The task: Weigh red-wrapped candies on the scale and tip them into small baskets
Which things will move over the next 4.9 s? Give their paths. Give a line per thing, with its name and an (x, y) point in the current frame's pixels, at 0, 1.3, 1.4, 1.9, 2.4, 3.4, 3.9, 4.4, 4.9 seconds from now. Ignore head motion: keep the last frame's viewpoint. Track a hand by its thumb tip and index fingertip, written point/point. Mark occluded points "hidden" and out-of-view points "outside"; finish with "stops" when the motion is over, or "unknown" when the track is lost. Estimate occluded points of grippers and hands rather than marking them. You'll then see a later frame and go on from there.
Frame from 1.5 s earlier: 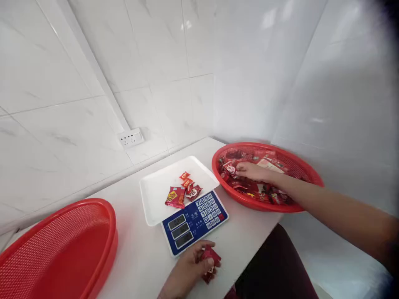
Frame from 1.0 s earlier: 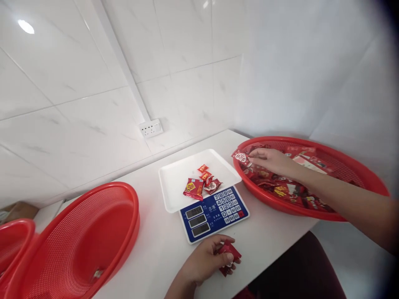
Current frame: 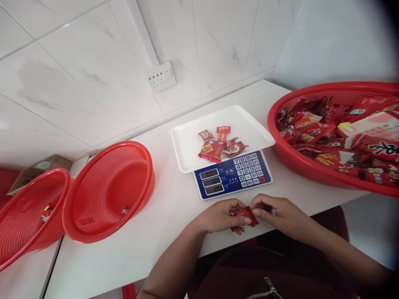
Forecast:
dark red packet with white patch: (243, 217) (252, 215) (253, 216) (254, 217) (258, 214) (258, 212) (266, 218) (260, 214) (261, 214)
red packet with yellow label: (211, 150) (216, 150) (215, 149) (265, 136) (383, 132) (383, 132) (383, 132) hidden hidden
left hand: (255, 222)/(250, 216) (220, 158)/(213, 146) (218, 157)/(212, 145) (250, 153)/(257, 140) (315, 153)/(312, 140) (366, 173)/(324, 160) (394, 181)/(367, 155) (351, 144)/(355, 141) (306, 115)/(318, 111)
right hand: (250, 210)/(255, 216) (257, 204)/(266, 218) (257, 204)/(267, 218) (260, 205)/(266, 217) (268, 204)/(267, 214) (269, 203)/(265, 211) (267, 206)/(266, 212) (270, 204)/(266, 212) (273, 204)/(267, 212)

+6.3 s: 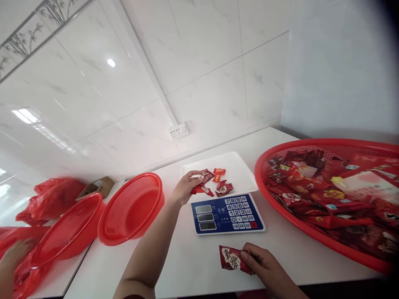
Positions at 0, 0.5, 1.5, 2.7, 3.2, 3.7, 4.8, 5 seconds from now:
dark red packet with white patch: (235, 260) (234, 258) (229, 252) (208, 183) stops
slim dark red candy: (206, 176) (203, 191) stops
red packet with round white logo: (199, 189) (183, 205) hidden (239, 248) (237, 248) (244, 258) (241, 255) (240, 255)
small dark red candy: hidden hidden hidden hidden (224, 275) (228, 266) (214, 193) (214, 193)
left hand: (205, 177)/(203, 174) (180, 186)/(184, 185) (217, 235)/(230, 237) (195, 189)/(194, 181) (228, 286)/(227, 248) (233, 276)/(228, 237) (202, 199)/(196, 184) (207, 238)/(210, 235)
right hand: (238, 249)/(249, 266) (238, 250)/(249, 271) (235, 243)/(237, 257) (238, 246)/(241, 245) (237, 246)/(240, 245) (238, 243)/(242, 251) stops

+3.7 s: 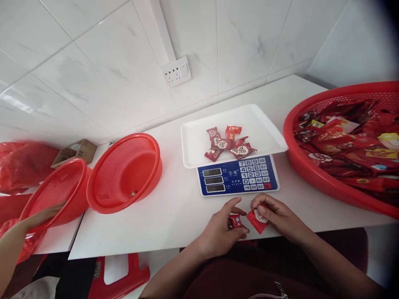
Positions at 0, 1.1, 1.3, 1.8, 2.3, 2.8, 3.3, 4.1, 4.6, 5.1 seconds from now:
dark red packet with white patch: (243, 150) (243, 150) (243, 150) (243, 150) (243, 150) (243, 150) (243, 150) (243, 150) (243, 150) (237, 124)
red packet with round white logo: (259, 218) (253, 214) (254, 215) (256, 214) (255, 213) (251, 210) (250, 210) (251, 211) (251, 207) (250, 207)
small dark red candy: (235, 221) (226, 155) (226, 155) (226, 155) (226, 155) (226, 155) (226, 155) (226, 155) hidden hidden
left hand: (247, 233)/(240, 199) (216, 163)/(210, 145) (220, 203)/(223, 200) (234, 222)/(239, 221) (160, 178)/(150, 166) (220, 150)/(210, 131) (245, 139)/(237, 129) (155, 136)/(155, 141) (246, 143)/(236, 121) (244, 127)/(235, 122)

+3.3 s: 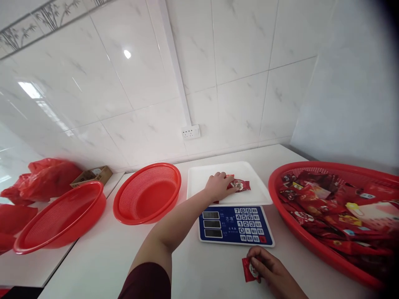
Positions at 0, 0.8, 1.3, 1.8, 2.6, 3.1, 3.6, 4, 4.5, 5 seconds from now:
dark red packet with white patch: (239, 185) (239, 185) (239, 185) (233, 176) (177, 185) (151, 190) stops
red packet with round white logo: (251, 269) (251, 270) (251, 266) (251, 266) (242, 251) (218, 192) stops
large pink and white packet: (377, 215) (377, 215) (377, 215) (377, 215) (377, 215) (377, 215) (385, 215) (286, 181) (240, 188) (360, 191)
red packet with white picture: hidden hidden hidden hidden hidden hidden hidden (266, 177) (216, 180) (216, 180)
left hand: (240, 189)/(235, 179) (170, 173)/(168, 177) (240, 192)/(234, 173) (240, 179)/(233, 173) (173, 189)/(170, 180) (166, 196)/(169, 186) (194, 192)/(193, 180) (196, 196)/(198, 188) (182, 191)/(185, 183) (188, 194)/(188, 185)
right hand: (250, 255)/(247, 263) (249, 254)/(247, 262) (250, 252)/(249, 260) (251, 254)/(249, 260) (248, 238)/(246, 241) (266, 197)/(265, 169) (379, 198)/(381, 190) (284, 174)/(285, 164) (236, 181)/(240, 173) (346, 193)/(341, 176)

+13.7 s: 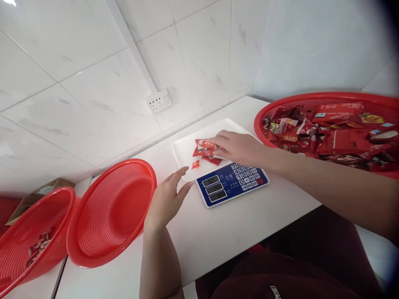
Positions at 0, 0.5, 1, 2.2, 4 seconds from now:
red and white candy packet: (222, 151) (222, 151) (222, 151) (222, 151) (210, 139)
small orange-red candy: (196, 164) (189, 172) (201, 158) (201, 158) hidden
left hand: (190, 181)/(188, 167) (187, 178)/(187, 176) (213, 170)/(215, 167) (153, 198)/(142, 193) (213, 145)/(208, 137)
right hand: (215, 149)/(209, 143) (248, 210)/(252, 217) (248, 208)/(249, 214) (249, 208)/(250, 215) unknown

